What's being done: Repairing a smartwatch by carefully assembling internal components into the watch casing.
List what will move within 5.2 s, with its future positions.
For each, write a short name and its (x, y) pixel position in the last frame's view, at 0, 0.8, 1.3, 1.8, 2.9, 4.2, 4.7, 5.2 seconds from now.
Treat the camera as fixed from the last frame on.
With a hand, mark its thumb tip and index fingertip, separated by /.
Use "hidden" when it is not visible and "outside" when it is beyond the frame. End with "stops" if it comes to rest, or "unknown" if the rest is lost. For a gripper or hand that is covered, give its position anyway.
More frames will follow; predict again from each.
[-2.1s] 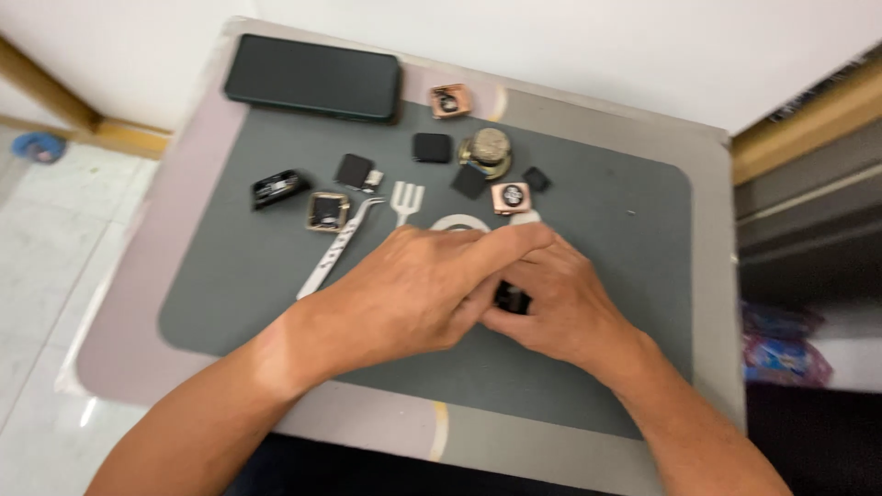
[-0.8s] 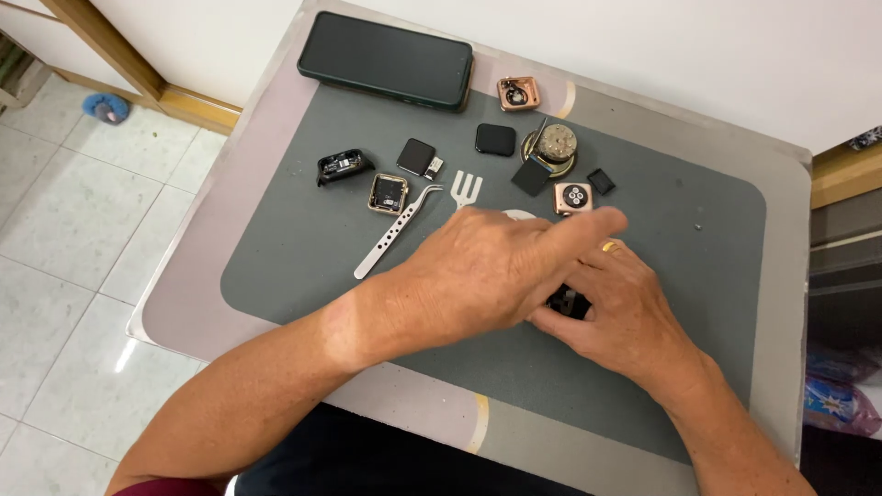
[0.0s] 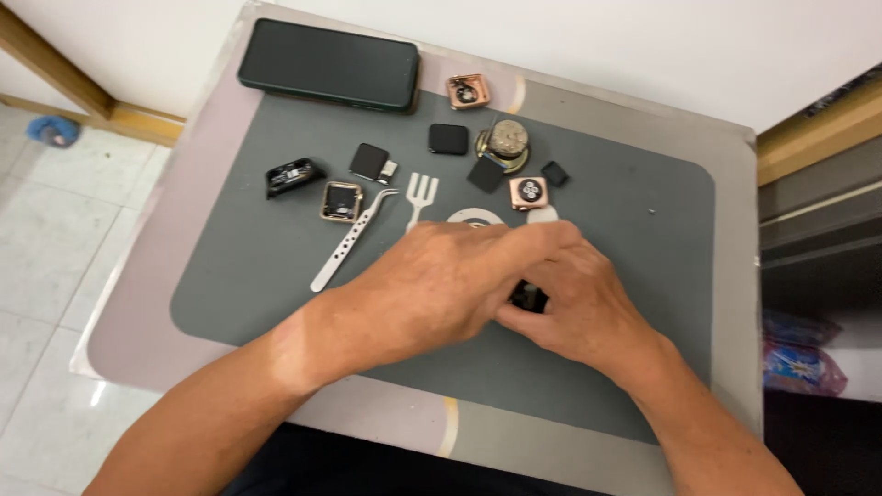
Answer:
left hand: (497, 270)/(563, 240) (506, 264)/(567, 230) (506, 264)/(565, 225) (501, 256)/(559, 223) (508, 251)/(555, 226) (508, 262)/(564, 219) (516, 266)/(563, 217) (506, 270)/(571, 232)

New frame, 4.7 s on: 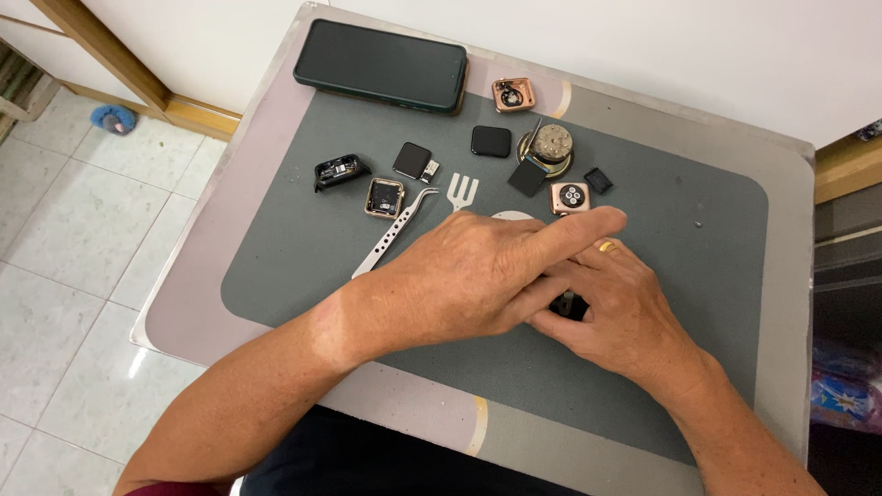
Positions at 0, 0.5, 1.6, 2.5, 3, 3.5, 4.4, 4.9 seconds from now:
left hand: (558, 272)/(612, 225) (547, 275)/(619, 241) (534, 268)/(618, 250) (562, 267)/(614, 229) (549, 269)/(614, 228) (544, 275)/(616, 231) (550, 267)/(610, 229) (561, 264)/(601, 228)

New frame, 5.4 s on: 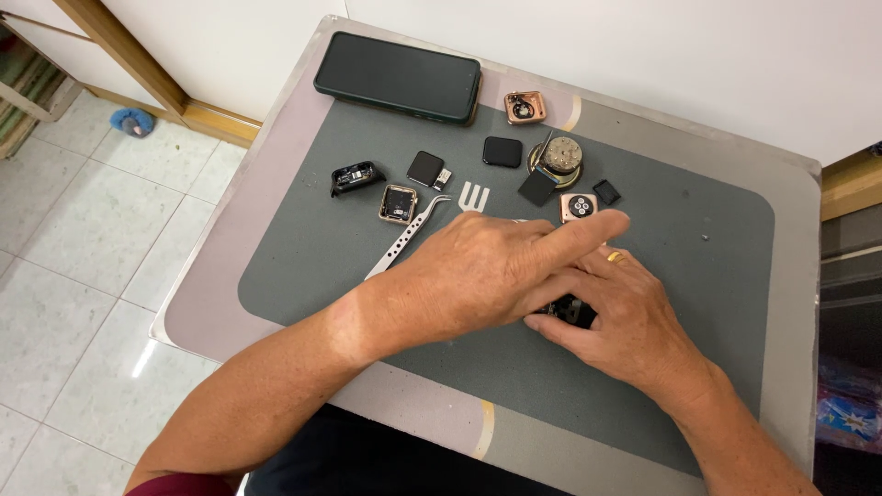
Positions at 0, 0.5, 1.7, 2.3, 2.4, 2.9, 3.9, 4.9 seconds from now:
left hand: (573, 270)/(612, 230) (557, 271)/(618, 232) (556, 271)/(616, 234) (565, 274)/(609, 230) (569, 274)/(609, 223) (561, 271)/(611, 226) (499, 234)/(512, 191) (527, 290)/(507, 298)

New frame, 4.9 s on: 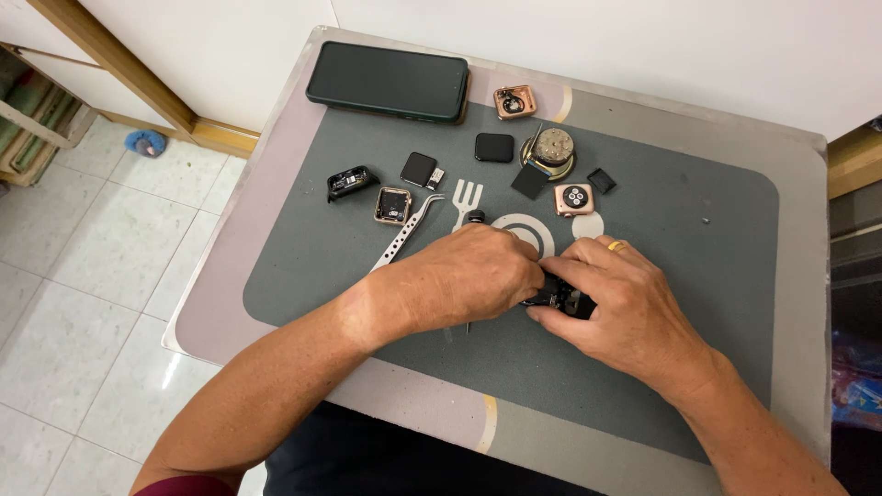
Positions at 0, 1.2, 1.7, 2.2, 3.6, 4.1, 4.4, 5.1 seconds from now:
black precision screwdriver: (473, 227) (473, 227) (473, 227) (473, 227) (473, 227) (479, 240) (529, 232) (535, 238)
left hand: (526, 285)/(506, 294) (501, 263)/(495, 289) (510, 285)/(505, 289) (527, 191)/(516, 206) (513, 121)/(497, 134) (496, 220)/(516, 163) (540, 239)/(563, 185) (546, 243)/(572, 199)
right hand: (535, 305)/(543, 270) (549, 312)/(555, 288) (543, 313)/(557, 284) (538, 313)/(545, 271) (538, 311)/(540, 267) (535, 314)/(539, 271) stops

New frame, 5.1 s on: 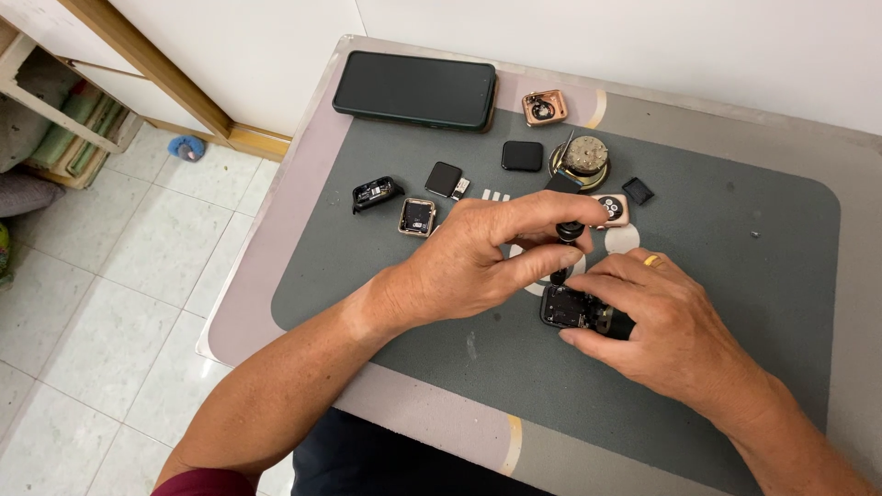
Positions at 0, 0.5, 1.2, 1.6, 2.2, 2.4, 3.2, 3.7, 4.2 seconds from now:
black precision screwdriver: (564, 251) (575, 262) (579, 266) (581, 269) (577, 268) (575, 268) (574, 268) hidden hidden
left hand: (575, 255)/(605, 210) (572, 279)/(622, 234) (588, 283)/(622, 243) (586, 270)/(615, 231) (586, 282)/(624, 237) (582, 281)/(616, 225) (587, 279)/(616, 228) (581, 290)/(635, 249) (592, 287)/(626, 243)

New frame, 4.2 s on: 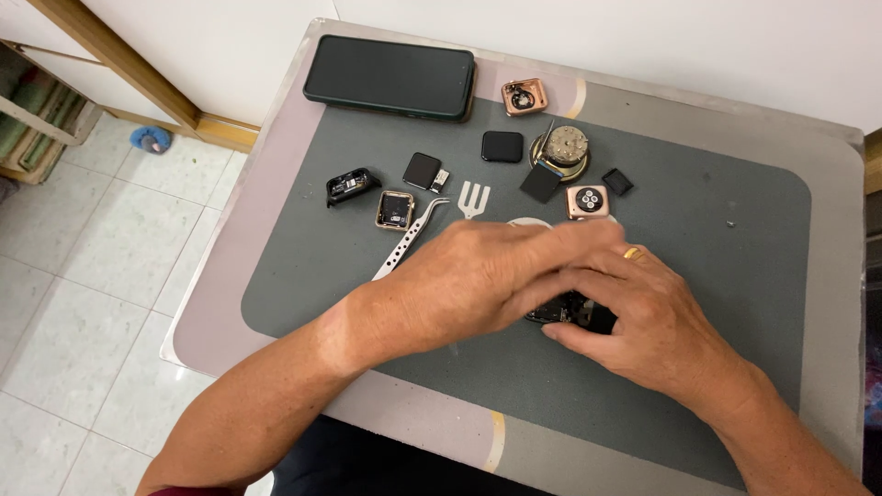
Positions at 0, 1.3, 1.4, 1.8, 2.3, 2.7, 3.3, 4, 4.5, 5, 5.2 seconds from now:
left hand: (576, 281)/(610, 236) (575, 279)/(614, 242) (573, 283)/(624, 256) (574, 280)/(616, 248) (575, 283)/(615, 256) (551, 282)/(616, 257) (558, 282)/(611, 237) (558, 286)/(630, 259) (561, 277)/(607, 238) (573, 282)/(614, 245) (569, 276)/(601, 230)

